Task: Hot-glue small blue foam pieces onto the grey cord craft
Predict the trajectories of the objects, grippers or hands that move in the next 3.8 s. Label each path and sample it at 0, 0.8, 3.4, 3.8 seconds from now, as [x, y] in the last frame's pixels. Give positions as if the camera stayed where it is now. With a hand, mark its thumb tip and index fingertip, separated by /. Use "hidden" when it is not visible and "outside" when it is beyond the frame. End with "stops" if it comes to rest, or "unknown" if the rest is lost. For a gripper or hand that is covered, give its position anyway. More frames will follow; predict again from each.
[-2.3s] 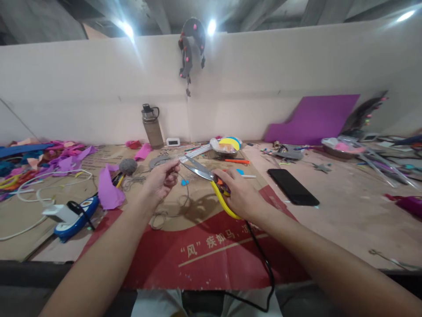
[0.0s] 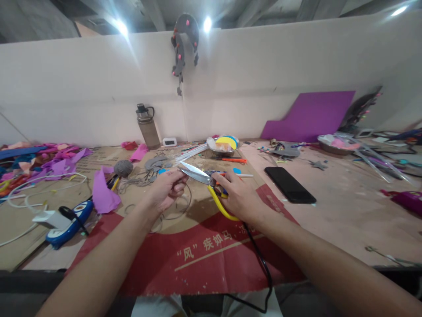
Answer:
scissors with yellow and red handles: [212, 183] [213, 185] [215, 228] [215, 228]
grey cord: [186, 201] [186, 202] [161, 199] [161, 198]
left hand: [188, 175]/[184, 178] [189, 174]/[184, 179] [162, 156]/[158, 161] [166, 157]/[162, 163]
right hand: [216, 189]/[210, 177] [216, 190]/[211, 179] [284, 178]/[289, 185] [296, 183]/[290, 184]

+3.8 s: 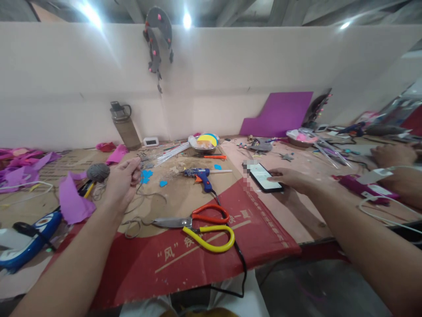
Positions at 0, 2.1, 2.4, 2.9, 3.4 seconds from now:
grey cord: [139, 203] [144, 202] [150, 206] [153, 207] [157, 209]
left hand: [142, 160]/[138, 166] [150, 163]/[150, 166] [156, 164]/[157, 166] [165, 169]/[164, 177] [171, 172]/[171, 181]
right hand: [267, 176]/[263, 177] [253, 172]/[272, 173] [213, 166]/[211, 165] [165, 169]/[165, 167] [169, 172]/[171, 173]

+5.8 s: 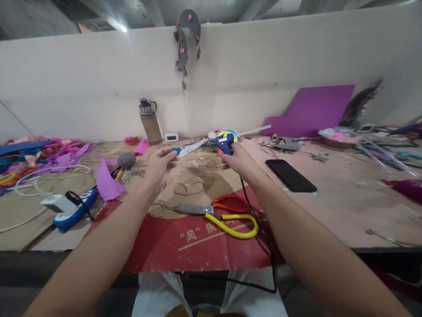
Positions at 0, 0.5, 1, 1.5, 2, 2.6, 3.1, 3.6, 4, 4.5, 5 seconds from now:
blue hot glue gun: [223, 143] [211, 145] [205, 149] [205, 150] [205, 149] [206, 149] [217, 161] [229, 166] stops
small blue foam piece: [176, 151] [177, 154] [178, 155] [179, 155] [179, 155] [179, 155] [182, 157] [185, 159] [189, 162] [192, 162] [194, 164]
left hand: [179, 151]/[174, 150] [178, 155]/[175, 155] [181, 155]/[176, 155] [181, 156]/[178, 155] [181, 156]/[178, 155] [180, 156]/[177, 155] [182, 157]/[179, 156] [185, 159]/[182, 158] [189, 162]/[187, 161] [192, 163]/[191, 162] [194, 163]/[191, 163]
right hand: [220, 156]/[220, 150] [207, 157]/[206, 149] [203, 162]/[201, 145] [204, 162]/[200, 144] [205, 162]/[203, 147] [206, 161]/[204, 148] [217, 166]/[222, 170] [197, 182]/[197, 184] [202, 166]/[202, 165] [203, 161]/[204, 164] [201, 161]/[203, 163]

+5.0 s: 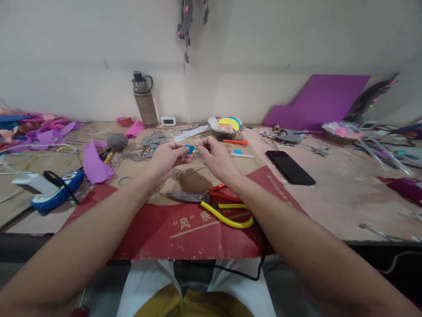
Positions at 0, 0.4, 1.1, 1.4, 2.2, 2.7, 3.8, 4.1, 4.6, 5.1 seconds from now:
left hand: [191, 149]/[187, 148] [191, 148]/[187, 145] [196, 151]/[189, 146] [196, 151]/[193, 149] [197, 149]/[193, 152] [195, 151]/[193, 153] [195, 151]/[195, 152] [196, 153]/[196, 153] [192, 152]/[190, 152] [196, 150]/[195, 150]

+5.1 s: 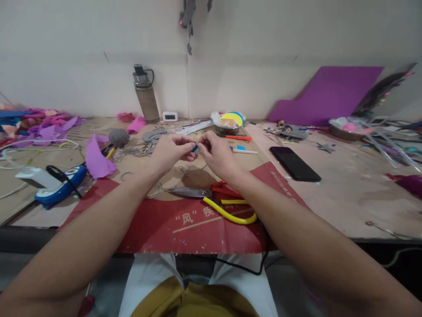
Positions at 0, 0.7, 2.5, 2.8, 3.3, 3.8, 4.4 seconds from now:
grey cord: [181, 173] [182, 172] [154, 166] [163, 168] [169, 168] stops
blue hot glue gun: [231, 149] [231, 149] [219, 146] [225, 121] [209, 119] [207, 121] [205, 122]
small blue foam piece: [194, 148] [195, 145] [129, 104] [158, 119] [171, 128] stops
left hand: [198, 144]/[197, 145] [198, 141]/[196, 144] [124, 100]/[123, 103] [158, 114]/[156, 118] [170, 123]/[169, 126] [172, 123]/[172, 127] [173, 125]/[173, 128]
right hand: [199, 145]/[201, 146] [199, 140]/[200, 149] [222, 154]/[225, 158] [224, 140]/[224, 133] [203, 138]/[203, 127] unknown

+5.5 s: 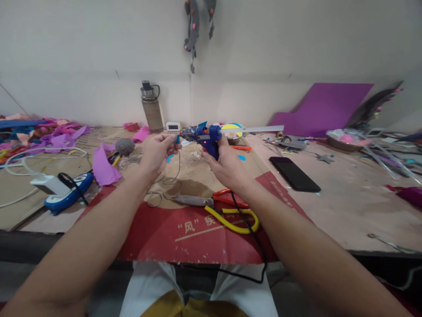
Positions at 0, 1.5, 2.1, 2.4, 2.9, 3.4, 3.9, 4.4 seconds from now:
grey cord: [175, 177] [176, 177] [175, 177] [174, 177] [180, 177] [196, 179] stops
blue hot glue gun: [208, 137] [208, 136] [208, 137] [208, 137] [225, 159] [233, 163] stops
small blue foam piece: [177, 139] [178, 140] [176, 139] [174, 138] [182, 142] [190, 144] [191, 146] [193, 147]
left hand: [177, 136]/[176, 139] [178, 135]/[176, 139] [175, 134]/[174, 137] [173, 134]/[172, 137] [181, 140]/[182, 141] [188, 144]/[189, 144] [191, 143]/[189, 145] [193, 145]/[191, 146]
right hand: [205, 152]/[205, 136] [205, 153]/[204, 139] [204, 153]/[204, 138] [205, 154]/[204, 139] [225, 155]/[230, 156] [191, 151]/[196, 149] [195, 146]/[199, 155] [196, 145]/[199, 155]

